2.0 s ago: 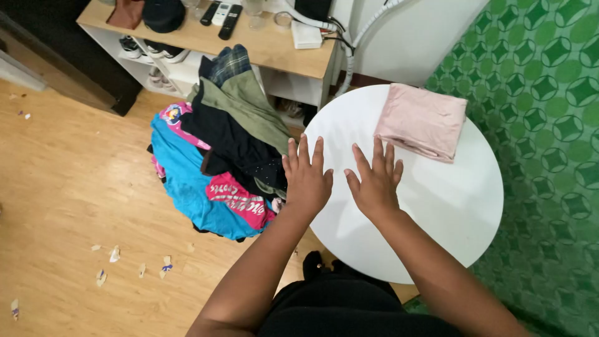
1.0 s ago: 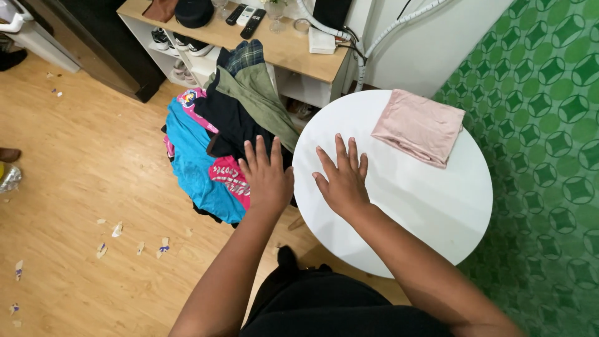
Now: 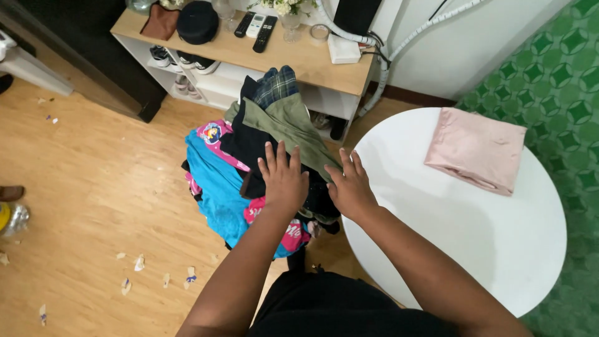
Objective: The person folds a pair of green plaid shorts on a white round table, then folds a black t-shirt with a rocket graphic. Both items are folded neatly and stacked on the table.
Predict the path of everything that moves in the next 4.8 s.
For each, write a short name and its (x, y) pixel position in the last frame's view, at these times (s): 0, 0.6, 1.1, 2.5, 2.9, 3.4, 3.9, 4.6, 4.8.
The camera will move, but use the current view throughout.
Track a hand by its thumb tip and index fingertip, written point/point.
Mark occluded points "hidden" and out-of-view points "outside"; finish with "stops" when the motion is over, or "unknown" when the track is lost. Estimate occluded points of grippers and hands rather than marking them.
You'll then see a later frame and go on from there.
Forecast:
olive green garment with plaid trim: (285, 122) (285, 122) (289, 129) (324, 122) (347, 138) (455, 182) outside outside outside
left hand: (306, 175)/(295, 146) (297, 146)/(300, 124) (293, 155)/(293, 154) (286, 98)/(290, 90) (345, 113)/(348, 95) (445, 209)/(476, 183) outside outside outside
right hand: (330, 187)/(327, 168) (320, 169)/(317, 153) (316, 168)/(313, 153) (364, 114)/(353, 116) (345, 144)/(352, 117) (478, 188)/(470, 161) outside outside outside

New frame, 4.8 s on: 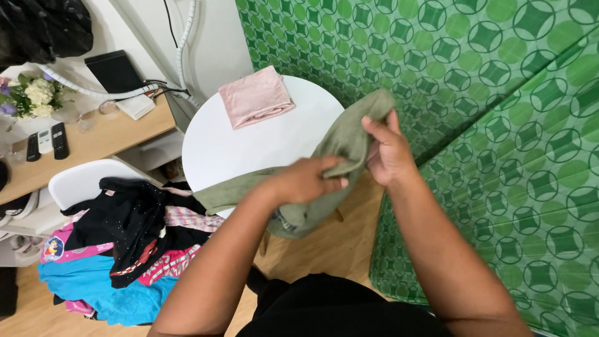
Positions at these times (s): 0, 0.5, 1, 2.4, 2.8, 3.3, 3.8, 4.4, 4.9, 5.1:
olive green garment with plaid trim: (332, 164) (353, 160) (403, 147) (324, 174) (288, 179) (270, 176) (270, 188) (265, 190) (268, 186) (271, 184)
left hand: (344, 182)/(342, 159) (328, 185)/(324, 169) (365, 122)/(373, 118) (249, 168)/(250, 157) (212, 179)/(206, 176) (193, 183)/(192, 180) (233, 215)/(223, 193) (226, 209)/(217, 183) (220, 196)/(211, 174) (219, 190)/(206, 172)
right hand: (369, 118)/(375, 98) (406, 115)/(442, 85) (526, 122)/(572, 82) (446, 124)/(450, 113) (390, 118)/(388, 110) (358, 97)/(355, 91) (298, 182)/(309, 158) (320, 170)/(326, 167) (324, 159)/(331, 157) (325, 153)/(331, 151)

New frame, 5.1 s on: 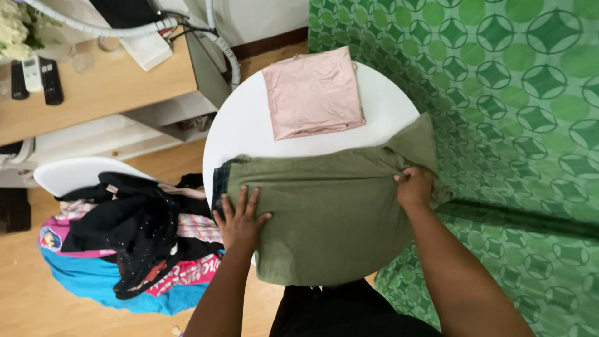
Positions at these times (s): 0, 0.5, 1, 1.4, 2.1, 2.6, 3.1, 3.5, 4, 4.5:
olive green garment with plaid trim: (328, 208) (327, 200) (330, 200) (326, 202) (317, 172) (314, 169) (315, 167) (315, 170) (311, 174) (317, 172)
left hand: (270, 216)/(255, 189) (259, 204)/(238, 180) (251, 207)/(240, 206) (218, 187)/(199, 191) (289, 236)/(269, 214) (285, 240)/(266, 220) (255, 247)/(232, 247) (252, 251)/(258, 236) (215, 261)/(207, 259) (287, 264)/(284, 250)
right hand: (398, 177)/(406, 175) (397, 155)/(399, 149) (402, 159)/(412, 152) (420, 126)/(431, 118) (376, 193)/(379, 175) (343, 230)/(335, 217) (323, 254)/(310, 239) (324, 257)/(307, 240) (324, 255)/(308, 242) (325, 264)/(316, 257)

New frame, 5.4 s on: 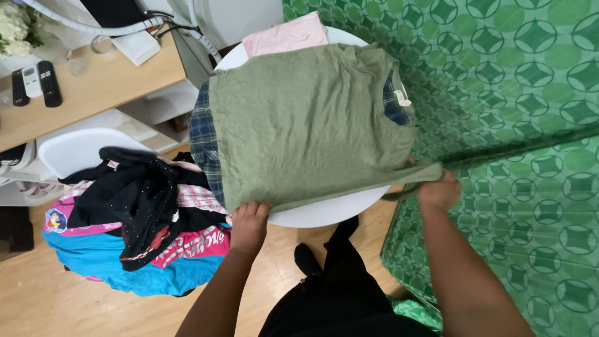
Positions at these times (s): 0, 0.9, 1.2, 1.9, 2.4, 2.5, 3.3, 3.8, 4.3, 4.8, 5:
olive green garment with plaid trim: (304, 129) (307, 128) (305, 130) (302, 137) (305, 134) (306, 132) (306, 128) (303, 124) (306, 117) stops
left hand: (261, 216)/(269, 204) (252, 214)/(249, 203) (249, 193)/(248, 197) (256, 187)/(233, 173) (310, 215)/(303, 208) (319, 218)/(310, 207) (312, 198)/(301, 193) (276, 194)/(278, 182) (231, 189)/(233, 177) (222, 178)/(221, 168) (225, 172)/(222, 167)
right hand: (431, 175)/(439, 171) (422, 184)/(414, 167) (416, 146)/(410, 134) (395, 130)/(401, 114) (368, 158)/(364, 142) (356, 168)/(347, 157) (372, 175)/(366, 168) (404, 161)/(396, 153) (424, 137)/(424, 120) (432, 104)/(426, 92) (424, 96)/(418, 83)

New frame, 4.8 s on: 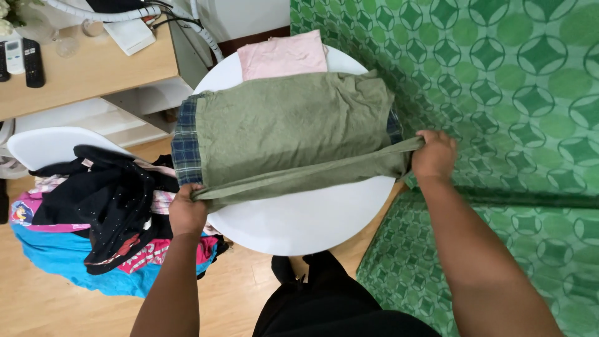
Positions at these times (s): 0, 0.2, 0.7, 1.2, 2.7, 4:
left hand: (199, 199)/(199, 187) (203, 192)/(201, 186) (201, 180)/(189, 169) (194, 164)/(177, 153) (257, 172)/(243, 148) (388, 176)/(385, 151)
right hand: (426, 148)/(421, 135) (419, 138)/(414, 124) (409, 123)/(403, 118) (407, 124)/(406, 115) (406, 147)/(415, 141) (394, 134)/(398, 128)

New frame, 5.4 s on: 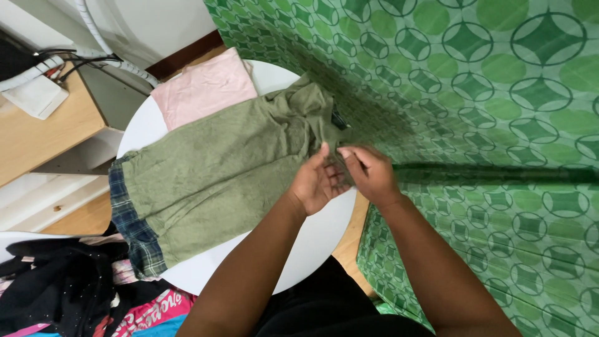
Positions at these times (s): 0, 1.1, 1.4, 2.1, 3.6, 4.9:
left hand: (322, 145)/(346, 158) (260, 222)/(254, 213) (232, 241)/(219, 225) (187, 219)/(193, 216) (178, 234)/(174, 227) (179, 221)/(169, 219)
right hand: (347, 154)/(344, 147) (358, 150)/(350, 146) (344, 164)/(344, 162) (347, 160)/(345, 165) (302, 169)/(290, 146) (267, 216)/(247, 201)

